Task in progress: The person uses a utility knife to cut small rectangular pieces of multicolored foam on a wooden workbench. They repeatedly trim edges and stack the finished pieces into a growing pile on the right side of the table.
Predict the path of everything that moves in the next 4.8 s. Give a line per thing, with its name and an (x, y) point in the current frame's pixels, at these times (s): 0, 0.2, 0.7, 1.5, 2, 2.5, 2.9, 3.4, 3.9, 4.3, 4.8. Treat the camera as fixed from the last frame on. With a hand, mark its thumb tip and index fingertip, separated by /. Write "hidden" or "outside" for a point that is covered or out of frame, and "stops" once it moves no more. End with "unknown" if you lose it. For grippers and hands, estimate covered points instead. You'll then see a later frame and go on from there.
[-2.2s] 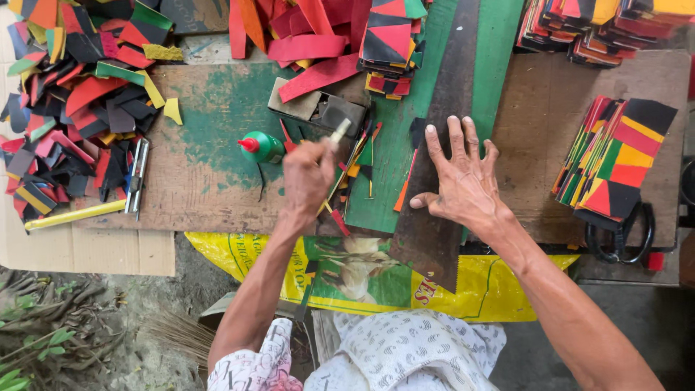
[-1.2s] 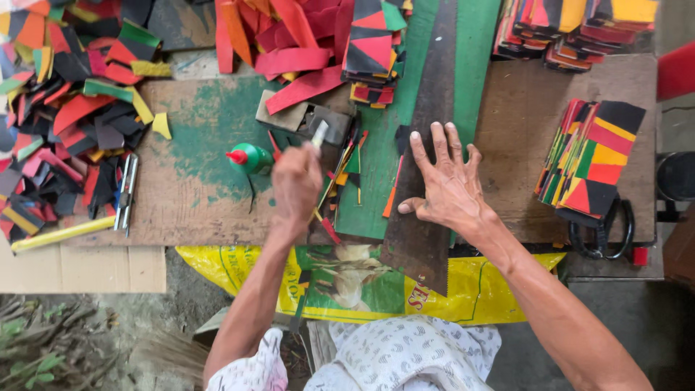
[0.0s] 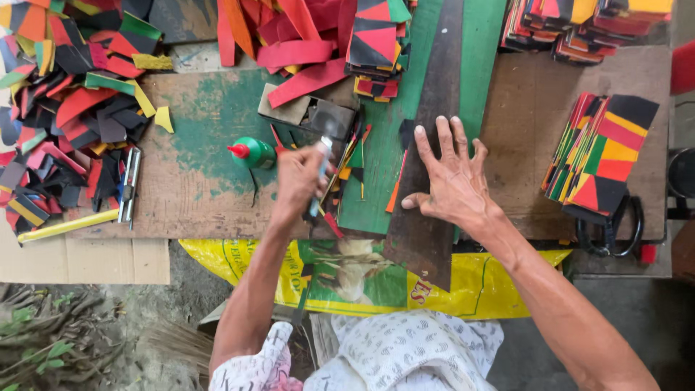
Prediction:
light blue utility knife: (324, 166) (324, 164) (312, 136) (339, 238) (398, 155) (404, 144) (406, 145) (403, 161) (395, 194) (395, 203) (385, 244)
left hand: (320, 139)/(328, 156) (319, 137)/(326, 156) (319, 142)/(309, 146) (337, 244)/(332, 234) (399, 160)/(403, 154) (404, 146)/(402, 141) (407, 149)/(404, 154) (405, 164)/(402, 168) (396, 202)/(397, 204) (396, 214)/(397, 210) (386, 255)/(387, 245)

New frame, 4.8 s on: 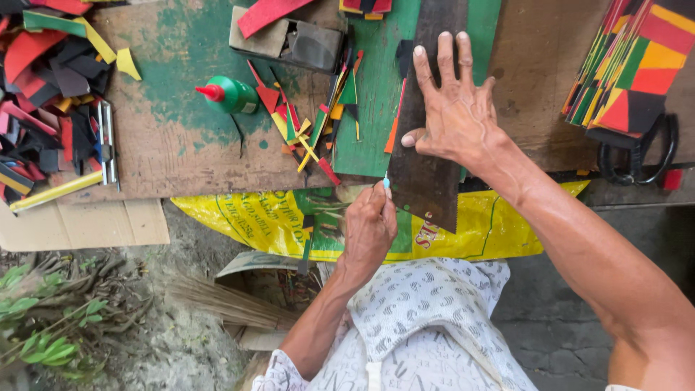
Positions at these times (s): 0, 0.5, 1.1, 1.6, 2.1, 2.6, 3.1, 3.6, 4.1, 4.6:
light blue utility knife: (387, 186) (390, 98) (402, 70) (404, 76) (394, 126) (396, 133) (384, 183) (384, 101) (400, 72) (400, 79)
left hand: (388, 198)/(388, 187) (388, 105)/(394, 106) (402, 72)/(403, 74) (405, 80)/(406, 83) (396, 135)/(396, 136) (396, 148)/(397, 141) (385, 193)/(386, 186) (383, 107)/(387, 102) (402, 73)/(401, 78) (401, 93)/(400, 98)

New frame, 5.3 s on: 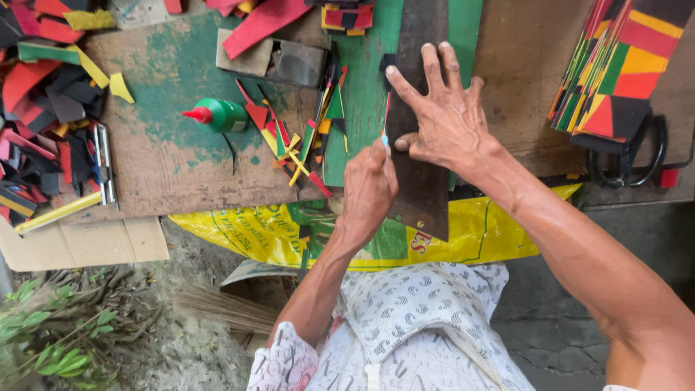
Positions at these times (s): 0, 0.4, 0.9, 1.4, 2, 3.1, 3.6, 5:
light blue utility knife: (384, 141) (383, 167) (364, 197) (373, 61) (388, 91) (389, 91) (387, 124) (385, 113)
left hand: (387, 152)/(387, 146) (381, 188)/(382, 181) (366, 198)/(366, 188) (379, 60)/(370, 70) (390, 98)/(392, 88) (392, 104)/(390, 106) (389, 145)/(388, 141) (385, 122)/(385, 126)
right hand: (402, 150)/(392, 73) (401, 151)/(390, 75) (398, 148)/(397, 63) (400, 147)/(410, 57) (408, 141)/(406, 58) (414, 141)/(407, 57) (402, 146)/(408, 59) (402, 146)/(405, 59)

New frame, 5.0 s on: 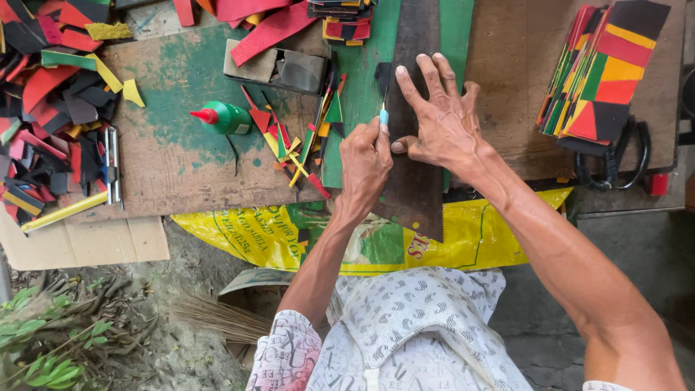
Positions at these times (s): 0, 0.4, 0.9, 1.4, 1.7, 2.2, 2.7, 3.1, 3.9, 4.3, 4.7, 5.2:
light blue utility knife: (383, 118) (387, 125) (381, 156) (383, 130) (385, 122) (380, 161) (370, 152) (284, 173) (285, 199) (309, 210) (334, 204) (324, 169)
dark tapered saw blade: (415, 112) (415, 112) (415, 112) (415, 112) (415, 112) (415, 112) (415, 112) (414, 110) (347, 113) (387, 115) (428, 111) (428, 111)
red, black and green checkered foam piece: hidden hidden hidden hidden hidden hidden hidden hidden (408, 106) (489, 108) (657, 57) (657, 57)
thin orange-red foam sliver: hidden hidden hidden hidden hidden hidden (387, 122) (301, 118) (348, 177) stops
left hand: (383, 126)/(383, 131) (388, 136)/(386, 140) (380, 172)/(381, 162) (383, 138)/(383, 131) (386, 128)/(386, 131) (382, 171)/(381, 168) (377, 157)/(367, 153) (298, 170)/(294, 172) (296, 191)/(300, 182) (331, 201)/(328, 195) (355, 197)/(352, 199) (328, 164)/(321, 170)
right hand: (400, 152)/(402, 71) (401, 149)/(397, 77) (400, 150)/(395, 77) (398, 151)/(396, 77) (401, 151)/(399, 80) (401, 151)/(399, 78) (397, 149)/(406, 62) (398, 149)/(421, 54) (412, 114)/(431, 43) (522, 80)/(562, 38) (678, 37)/outside (606, 72)/outside

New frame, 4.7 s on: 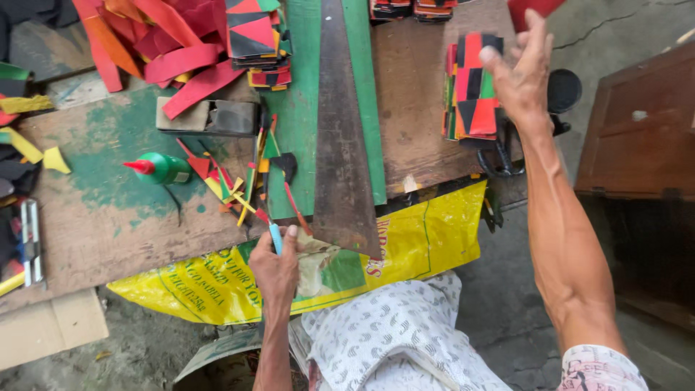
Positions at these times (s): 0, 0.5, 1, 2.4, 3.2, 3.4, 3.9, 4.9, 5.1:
light blue utility knife: (276, 239) (259, 208) (220, 206) (206, 138) (209, 140) (213, 139) (211, 142) (229, 148) (227, 148)
green bottle with red nozzle: (161, 168) (161, 168) (161, 168) (243, 92) (235, 83) (230, 79) (187, 70) (169, 68) (183, 76)
left hand: (294, 227)/(292, 231) (262, 202)/(256, 210) (224, 212)/(217, 207) (216, 148)/(215, 148) (218, 150)/(221, 153) (221, 149)/(223, 150) (221, 153)/(214, 148) (226, 157)/(223, 153) (225, 156)/(221, 150)
right hand: (487, 61)/(530, 20) (455, 90)/(523, 22) (292, 158)/(279, 127) (280, 106)/(238, 78) (263, 89)/(234, 72) (249, 113)/(229, 61) (214, 87)/(189, 47) (204, 84)/(184, 58) (216, 97)/(201, 66)

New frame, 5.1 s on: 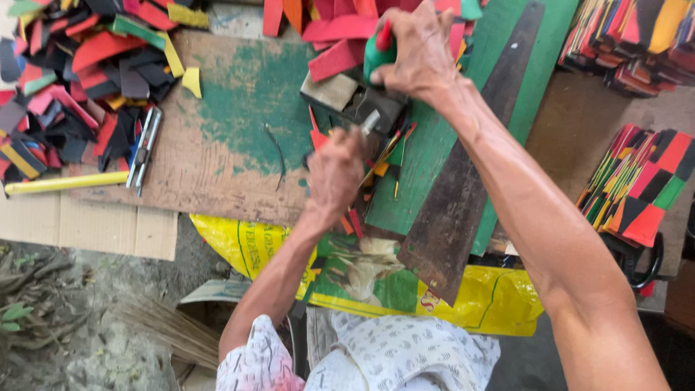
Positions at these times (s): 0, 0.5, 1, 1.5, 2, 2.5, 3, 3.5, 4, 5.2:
light blue utility knife: (365, 130) (371, 133) (366, 131) (356, 121) (368, 130) (351, 143) (336, 139) (347, 155) (344, 146) (353, 138)
black foam piece with red triangles and tan patch: (449, 15) (449, 15) (449, 15) outside outside (516, 114) (471, 198) (464, 207) (459, 202) (455, 209)
left hand: (360, 138)/(358, 129) (361, 138)/(358, 131) (364, 143)/(364, 134) (360, 141)/(357, 129) (355, 136)/(354, 129) (355, 134)/(362, 142) (349, 124)/(350, 148) (349, 124)/(352, 146) (350, 122)/(352, 143) (349, 131)/(346, 130)
right hand: (379, 77)/(385, 43) (425, 40)/outside (475, 23)/outside (465, 16)/outside outside (513, 111)/(548, 75) (480, 219)/(501, 202) (464, 226)/(487, 203) (466, 223)/(486, 199) (461, 223)/(479, 201)

